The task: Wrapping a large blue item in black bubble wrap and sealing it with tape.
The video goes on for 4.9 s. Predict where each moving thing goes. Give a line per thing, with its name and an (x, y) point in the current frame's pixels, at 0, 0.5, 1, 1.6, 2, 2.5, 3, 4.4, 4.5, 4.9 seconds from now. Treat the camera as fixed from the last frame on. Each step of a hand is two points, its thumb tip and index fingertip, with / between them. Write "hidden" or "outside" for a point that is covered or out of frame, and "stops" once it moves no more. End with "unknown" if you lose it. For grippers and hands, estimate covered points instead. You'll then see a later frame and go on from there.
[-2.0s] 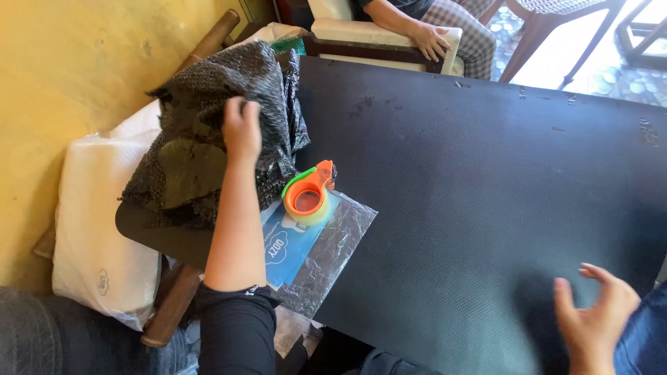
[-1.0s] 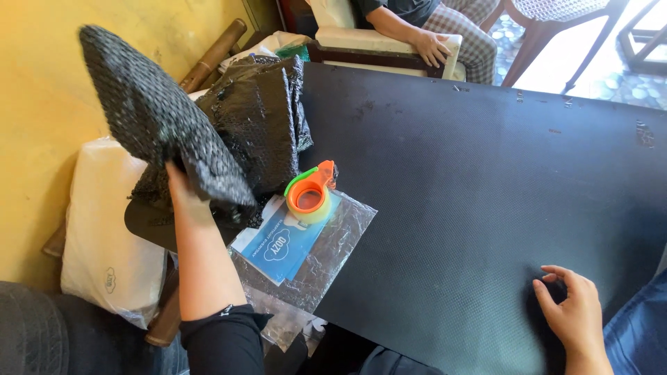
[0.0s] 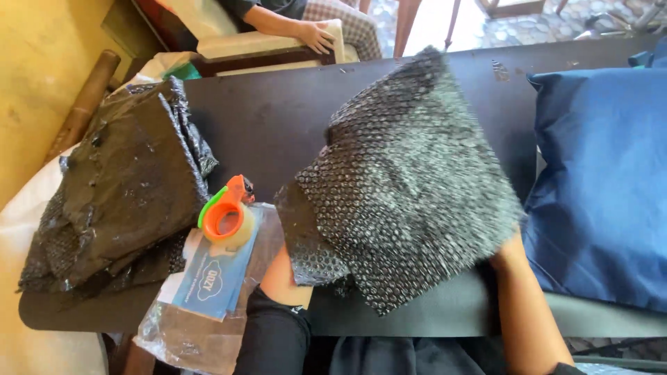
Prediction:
black bubble wrap sheet: (406, 182) (413, 185) (449, 160) (418, 158) (407, 204) (425, 227) (418, 210) (413, 205) (413, 208) (420, 207)
left hand: (317, 156)/(316, 138) (307, 184)/(316, 206) (372, 176)/(374, 177) (339, 166)/(327, 154) (335, 216)/(320, 209) (349, 248)/(332, 223) (343, 243)/(332, 207) (300, 253)/(283, 235) (349, 257)/(330, 222) (392, 226)/(346, 183)
right hand: (484, 217)/(497, 195) (505, 219)/(503, 204) (481, 227)/(482, 210) (470, 230)/(491, 195) (491, 292)/(456, 259) (504, 175)/(517, 165) (473, 171)/(480, 149) (479, 165)/(489, 151) (484, 163)/(487, 152) (499, 160)/(481, 163)

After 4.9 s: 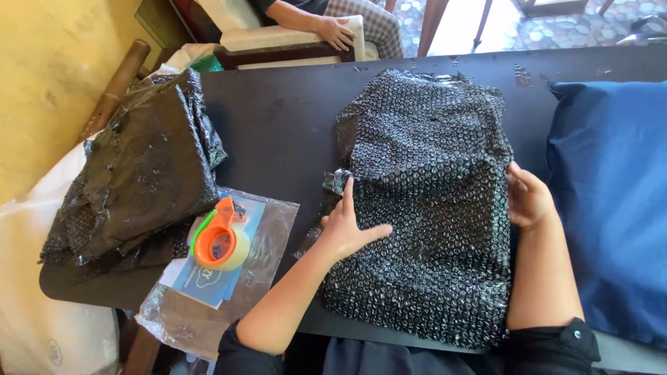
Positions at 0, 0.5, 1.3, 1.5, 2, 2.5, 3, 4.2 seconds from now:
black bubble wrap sheet: (422, 208) (451, 196) (428, 155) (427, 154) (325, 144) (311, 151) (289, 147) (307, 162)
left hand: (388, 226)/(348, 179) (422, 183)/(413, 166) (352, 145)/(325, 146) (309, 149)/(283, 125) (217, 125)/(176, 54) (194, 154)/(165, 80) (52, 126)/(36, 85) (246, 191)/(231, 158)
right hand: (512, 166)/(493, 167) (440, 211)/(417, 186) (520, 170)/(506, 161) (540, 170)/(513, 162) (496, 154)/(481, 151) (460, 175)/(460, 173) (528, 180)/(520, 183) (512, 211)/(527, 169)

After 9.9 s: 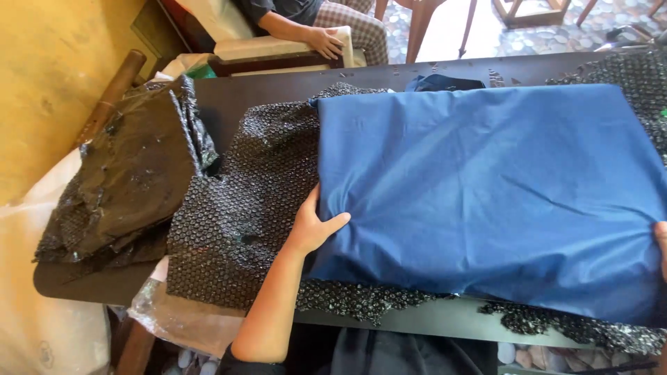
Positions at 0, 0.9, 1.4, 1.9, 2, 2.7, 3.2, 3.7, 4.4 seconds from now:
black bubble wrap sheet: (255, 203) (255, 203) (242, 214) (253, 206) (252, 207) (251, 189) (251, 193) (240, 193) (237, 191)
large blue fabric bag: (490, 198) (464, 193) (450, 178) (450, 178) (450, 178) (450, 178) (450, 178) (435, 199) (456, 196)
left hand: (352, 214)/(324, 177) (295, 267)/(285, 233) (307, 273)/(291, 239) (301, 275)/(294, 242) (299, 276)/(293, 241) (301, 273)/(295, 240) (302, 281)/(294, 239) (303, 282)/(296, 239) (297, 277)/(288, 239)

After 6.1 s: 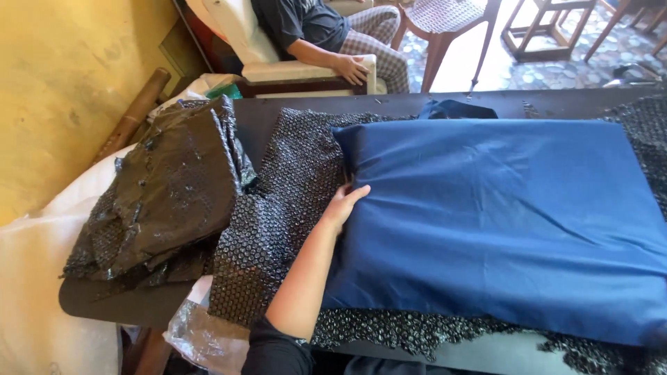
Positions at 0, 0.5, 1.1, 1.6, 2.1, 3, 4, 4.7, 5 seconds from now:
black bubble wrap sheet: (281, 214) (281, 214) (290, 220) (289, 225) (285, 225) (292, 236) (370, 226) (375, 249) (373, 249)
large blue fabric bag: (500, 224) (464, 203) (464, 203) (457, 204) (469, 202) (464, 208) (521, 218) stops
left hand: (374, 184)/(353, 181) (325, 199)/(315, 189) (240, 288)/(223, 280) (214, 289)/(212, 281) (210, 286)/(212, 273) (216, 286)/(214, 276) (434, 320)/(447, 294) (329, 208)/(320, 202) (349, 157)/(336, 152)

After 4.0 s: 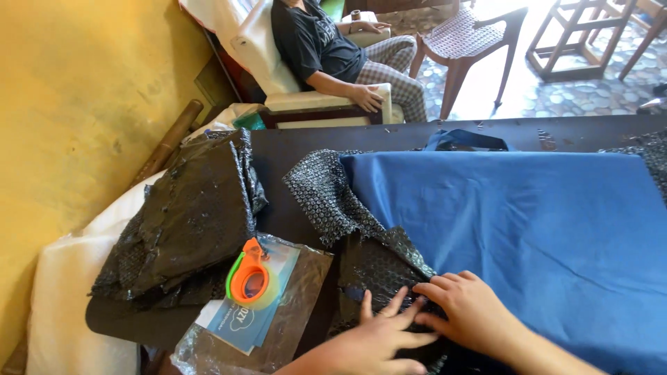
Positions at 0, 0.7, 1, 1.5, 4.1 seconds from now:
black bubble wrap sheet: (365, 255) (372, 278) (373, 278) (386, 242) (391, 257)
left hand: (419, 361)/(437, 332) (326, 236)/(320, 229) (351, 184)/(341, 178) (368, 146)/(355, 142) (420, 230)/(406, 197)
right hand: (416, 318)/(414, 293) (414, 335)/(414, 292) (418, 341)/(412, 294) (431, 317)/(410, 299) (627, 294)/(642, 277)

